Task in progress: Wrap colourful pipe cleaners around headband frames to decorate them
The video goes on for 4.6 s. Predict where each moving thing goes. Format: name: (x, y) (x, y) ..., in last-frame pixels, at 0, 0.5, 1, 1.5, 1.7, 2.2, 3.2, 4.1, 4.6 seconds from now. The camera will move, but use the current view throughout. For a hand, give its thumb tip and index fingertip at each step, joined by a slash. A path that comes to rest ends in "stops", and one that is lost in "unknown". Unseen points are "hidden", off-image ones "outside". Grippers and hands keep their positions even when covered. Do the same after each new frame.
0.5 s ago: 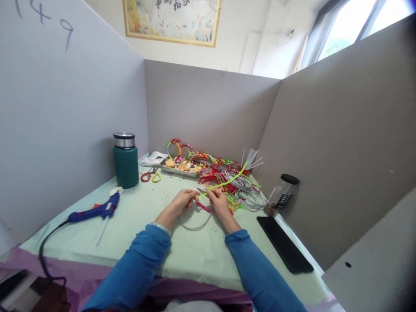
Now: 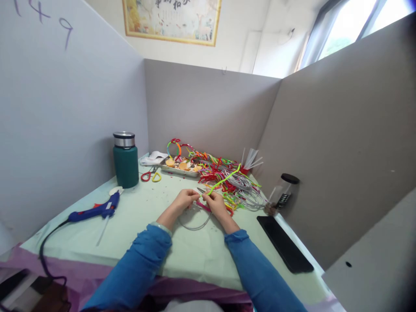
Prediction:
neon green pipe cleaner: (223, 181) (228, 184) (233, 189) (226, 179) (219, 175) (222, 173) (208, 170) (194, 153) (194, 151)
metal tray of decorations: (181, 168) (181, 168) (181, 168) (181, 168) (181, 168) (181, 168) (181, 168) (182, 159) (182, 159)
right hand: (204, 194)/(204, 199) (205, 193)/(205, 198) (204, 195)/(205, 200) (205, 192)/(207, 198) (204, 192)/(208, 199) (204, 193)/(208, 200) (200, 190)/(204, 196) (188, 167)/(189, 172) (187, 166)/(188, 171)

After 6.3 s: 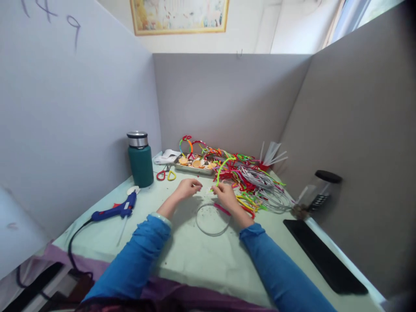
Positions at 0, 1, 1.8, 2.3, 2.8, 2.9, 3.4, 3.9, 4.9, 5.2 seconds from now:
neon green pipe cleaner: (220, 168) (224, 165) (208, 172) (207, 174) (209, 171) (207, 174) (207, 177) (213, 186) (216, 187) (217, 188)
small magenta pipe cleaner bow: (198, 185) hidden (212, 190) stops
left hand: (200, 189)/(202, 189) (206, 193)/(206, 194) (212, 193)/(209, 196) (212, 191)/(211, 194) (213, 194)/(211, 194) (213, 194)/(210, 195) (214, 194)/(210, 197) (213, 193)/(210, 196) stops

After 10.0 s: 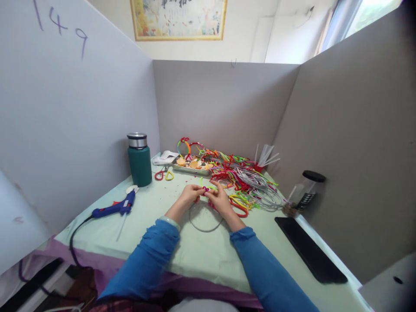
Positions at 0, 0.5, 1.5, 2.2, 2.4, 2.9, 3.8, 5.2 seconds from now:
neon green pipe cleaner: (212, 189) (214, 185) (232, 178) (233, 181) (232, 178) (231, 175) (233, 171) (230, 171)
small magenta pipe cleaner bow: (205, 190) (163, 172) stops
left hand: (208, 190)/(205, 193) (178, 179)/(174, 179) (210, 192)/(212, 194) (211, 195)/(210, 202) (215, 199)/(213, 205) (211, 195)/(210, 199) (212, 195)/(211, 202) (215, 197)/(211, 201)
right hand: (206, 192)/(208, 186) (215, 189)/(213, 184) (211, 188)/(210, 188) (215, 187)/(218, 196) (218, 186)/(218, 195) (211, 189)/(215, 196) (213, 189)/(217, 196) (215, 188)/(217, 196)

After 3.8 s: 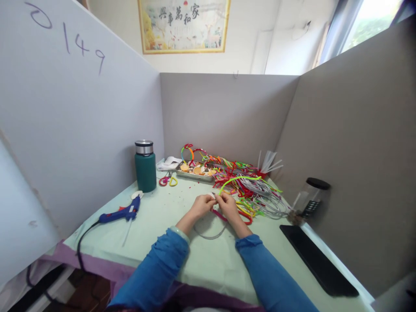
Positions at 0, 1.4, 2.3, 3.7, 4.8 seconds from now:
left hand: (216, 201)/(214, 208) (218, 204)/(215, 207) (218, 204)/(216, 208) (216, 202)/(215, 204) (210, 210)/(211, 210)

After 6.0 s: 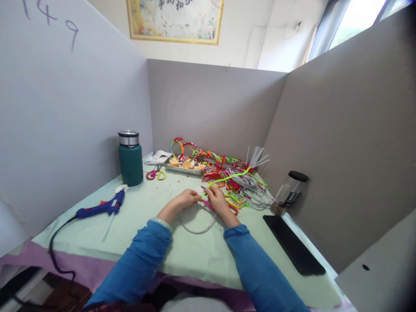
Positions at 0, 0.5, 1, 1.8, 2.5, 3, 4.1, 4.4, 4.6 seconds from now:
neon green pipe cleaner: (227, 178) (226, 178) (226, 177) (224, 177) (223, 177) (223, 176) (213, 182) (210, 185) (208, 186)
grey headband with pink wrapping: (198, 218) (197, 217) (197, 217) (199, 219) (199, 219) (199, 219) (205, 211) stops
left hand: (204, 198)/(198, 202) (203, 201)/(200, 202) (202, 200)/(201, 202) (204, 202)/(202, 203) (206, 198)/(199, 204) (207, 200)/(202, 204) (206, 193)/(203, 194) stops

